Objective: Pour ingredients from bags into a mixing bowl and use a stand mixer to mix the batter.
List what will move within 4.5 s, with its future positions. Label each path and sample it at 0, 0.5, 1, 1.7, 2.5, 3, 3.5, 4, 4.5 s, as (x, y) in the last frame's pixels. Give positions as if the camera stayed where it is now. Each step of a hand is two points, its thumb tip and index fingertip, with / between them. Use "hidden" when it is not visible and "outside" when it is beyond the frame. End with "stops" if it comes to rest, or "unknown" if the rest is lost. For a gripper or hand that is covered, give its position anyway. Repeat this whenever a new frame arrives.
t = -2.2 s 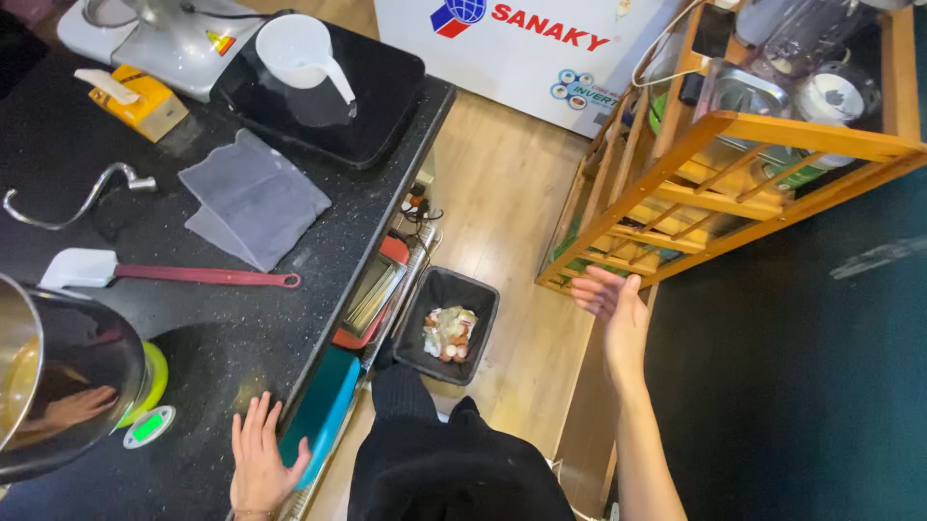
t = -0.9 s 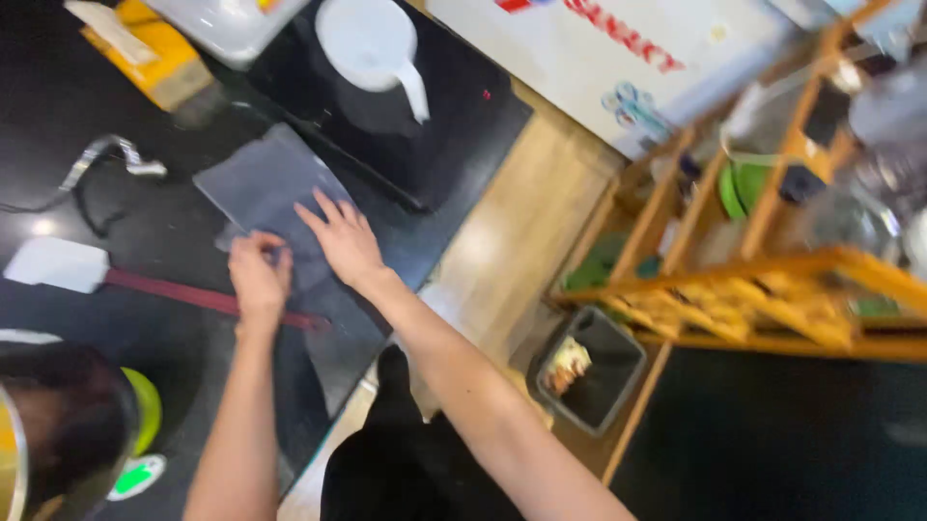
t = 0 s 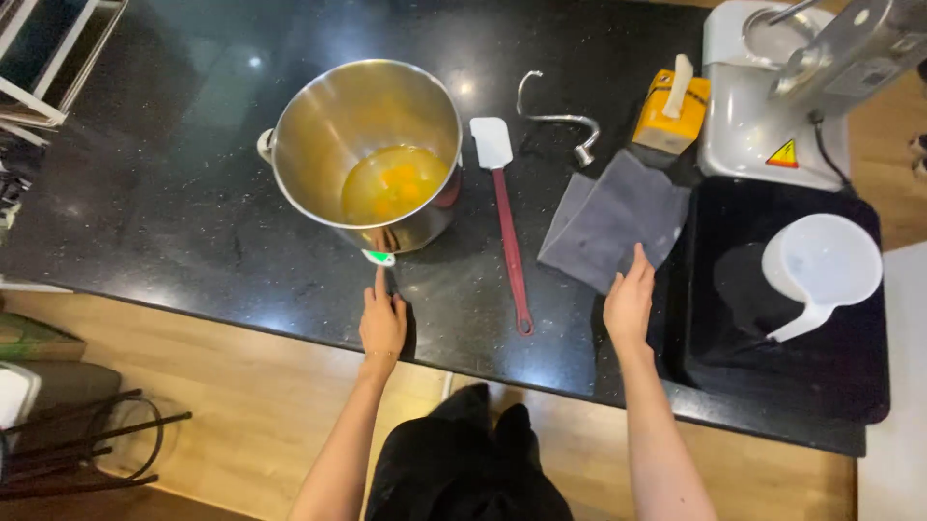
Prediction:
left hand: (400, 296)/(385, 269) (391, 281)/(381, 265) outside outside (742, 515)/(735, 498) outside/(788, 511) outside outside outside
right hand: (622, 279)/(640, 253) (691, 417)/(720, 404) outside outside outside outside outside outside outside

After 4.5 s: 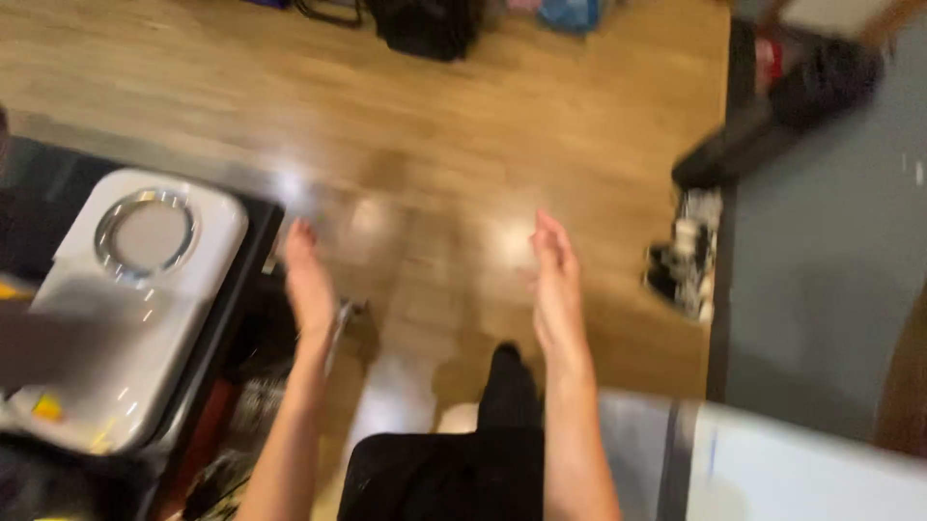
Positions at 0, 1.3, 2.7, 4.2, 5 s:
white and red flour bag: hidden (50, 224) (43, 30) outside outside
white bag clip: hidden hidden (35, 23) outside outside
left hand: (301, 248)/(300, 228) (88, 208)/(89, 222) (35, 17)/(25, 28) outside outside
right hand: (540, 235)/(539, 214) (164, 6)/(169, 25) (55, 13)/(53, 44) outside outside

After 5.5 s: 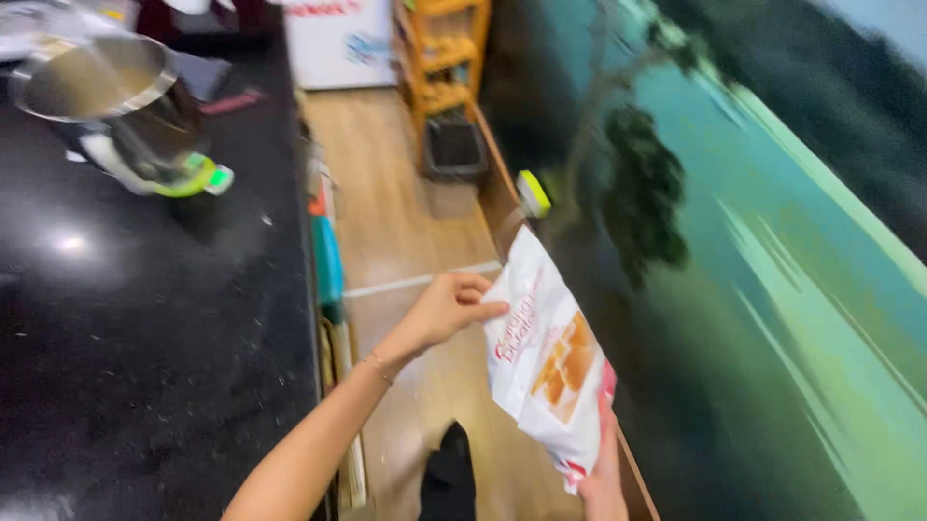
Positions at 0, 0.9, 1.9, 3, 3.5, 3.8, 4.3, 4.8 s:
white and red flour bag: (550, 359) outside outside outside outside outside outside outside
left hand: (502, 309)/(497, 307) outside outside outside outside outside outside outside
right hand: (603, 396)/(572, 378) outside outside outside outside outside outside outside

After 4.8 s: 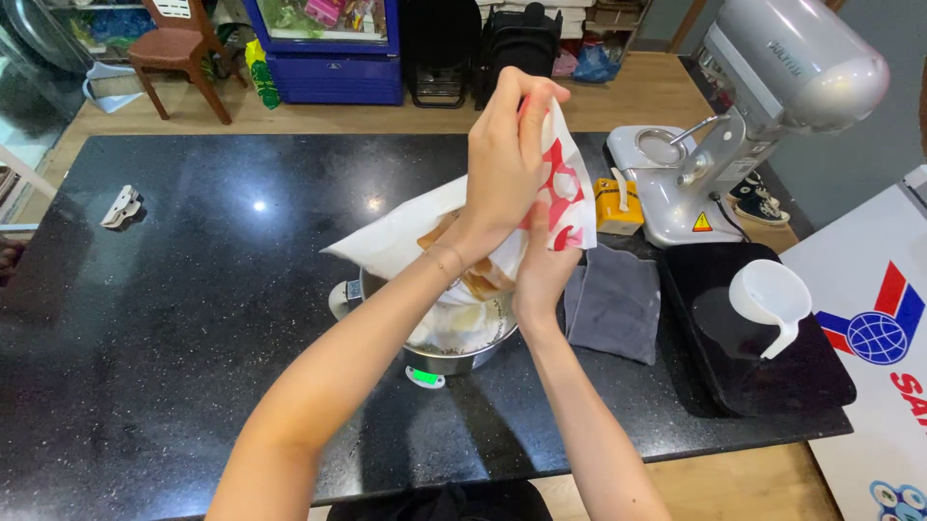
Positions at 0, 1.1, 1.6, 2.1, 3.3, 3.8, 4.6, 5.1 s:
white and red flour bag: (471, 224) (498, 200) (499, 191) (494, 194) (490, 198) (504, 208) (499, 182) (495, 180)
left hand: (535, 90)/(541, 93) (411, 205)/(441, 227) (398, 204)/(428, 212) (365, 209)/(397, 197) (394, 199)/(399, 207) (435, 235)/(437, 214) (425, 241)/(425, 223) (451, 260)/(456, 242)
right hand: (541, 203)/(551, 186) (563, 199)/(538, 205) (577, 198)/(559, 191) (598, 197)/(570, 177) (623, 208)/(597, 164) (641, 201)/(610, 163) (553, 194)/(527, 170) (496, 198)/(478, 216)

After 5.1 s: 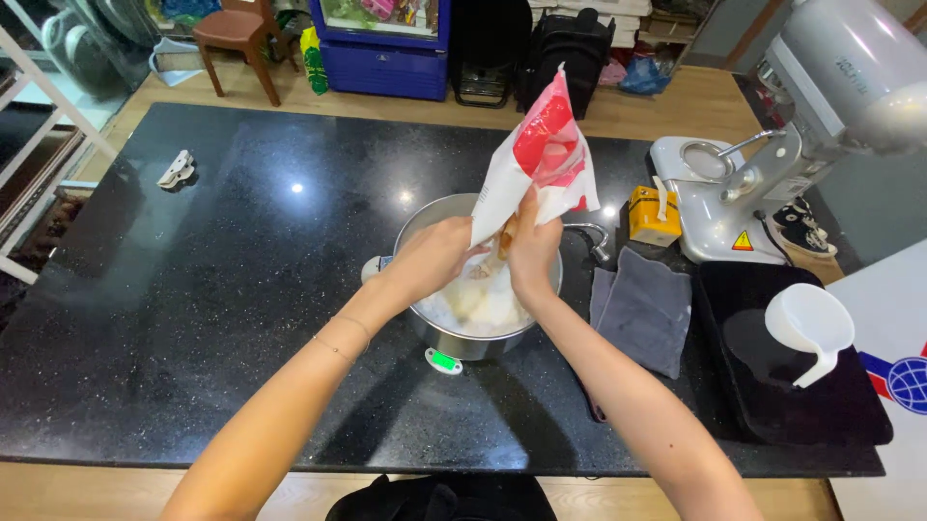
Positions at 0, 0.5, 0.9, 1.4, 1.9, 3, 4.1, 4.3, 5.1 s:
white and red flour bag: (532, 174) (522, 180) (533, 186) (542, 202) (539, 190) (519, 177) (540, 192) (545, 196) (558, 192)
left hand: (480, 248)/(486, 231) (456, 241)/(447, 218) (448, 233)/(445, 206) (463, 243)/(466, 214) (464, 231)/(466, 210) (466, 226)/(461, 209) (466, 226)/(464, 211) (472, 223)/(470, 207) (468, 234)/(472, 200)
right hand: (531, 192)/(511, 209) (599, 194)/(564, 182) (612, 218)/(604, 198) (523, 251)/(542, 232) (525, 236)/(537, 221) (516, 232)/(518, 211) (632, 201)/(636, 187) (622, 217)/(620, 196) (514, 263)/(538, 238)

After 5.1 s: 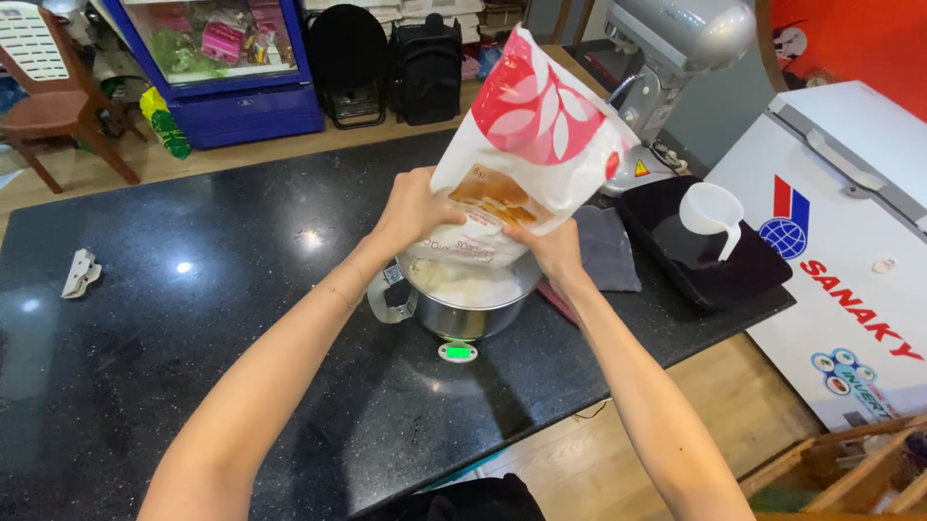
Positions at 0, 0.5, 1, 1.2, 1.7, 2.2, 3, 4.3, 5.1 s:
white and red flour bag: (524, 156) (508, 157) (495, 151) (498, 144) (508, 141) (518, 154) (540, 171) (540, 176) (536, 317)
left hand: (462, 215)/(453, 186) (463, 206)/(455, 186) (449, 208)/(450, 196) (454, 214)/(440, 185) (465, 209)/(449, 188) (458, 212)/(449, 194) (463, 228)/(461, 203) (456, 222)/(450, 200) (465, 287)/(488, 271)
right hand: (504, 229)/(514, 203) (509, 226)/(509, 193) (500, 212)/(493, 187) (503, 217)/(495, 186) (511, 210)/(507, 179) (532, 189)/(537, 165) (537, 214)/(557, 181) (543, 210)/(560, 185) (674, 323)/(635, 308)

